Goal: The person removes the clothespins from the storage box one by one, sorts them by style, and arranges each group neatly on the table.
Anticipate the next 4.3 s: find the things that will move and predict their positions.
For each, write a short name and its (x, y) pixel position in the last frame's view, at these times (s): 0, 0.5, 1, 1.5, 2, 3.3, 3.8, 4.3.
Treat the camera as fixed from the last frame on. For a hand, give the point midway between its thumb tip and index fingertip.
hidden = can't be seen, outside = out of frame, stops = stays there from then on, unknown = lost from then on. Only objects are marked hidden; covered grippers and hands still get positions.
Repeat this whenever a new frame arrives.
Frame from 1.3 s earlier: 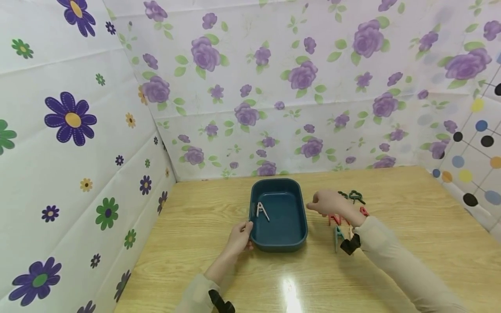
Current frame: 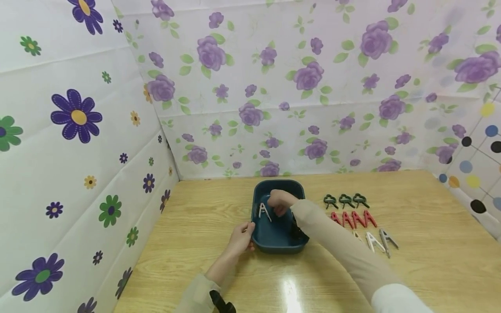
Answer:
pale pink clothespin: (264, 211) (261, 210) (270, 213) (274, 209) (281, 204) (321, 203) (339, 208) (360, 221)
right hand: (267, 199) (258, 207) (264, 206) (271, 207) (281, 202) (314, 202) (335, 210) (357, 222)

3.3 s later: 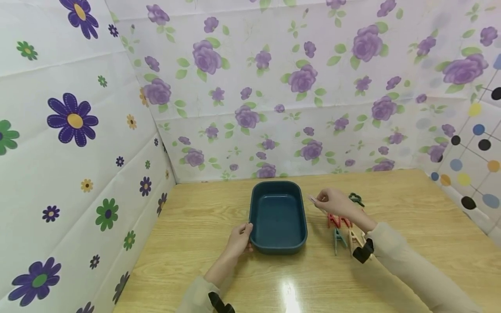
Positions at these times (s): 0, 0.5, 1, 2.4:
pale pink clothespin: (317, 203) (334, 207) (355, 219) hidden
right hand: (311, 202) (330, 210) (353, 220) unknown

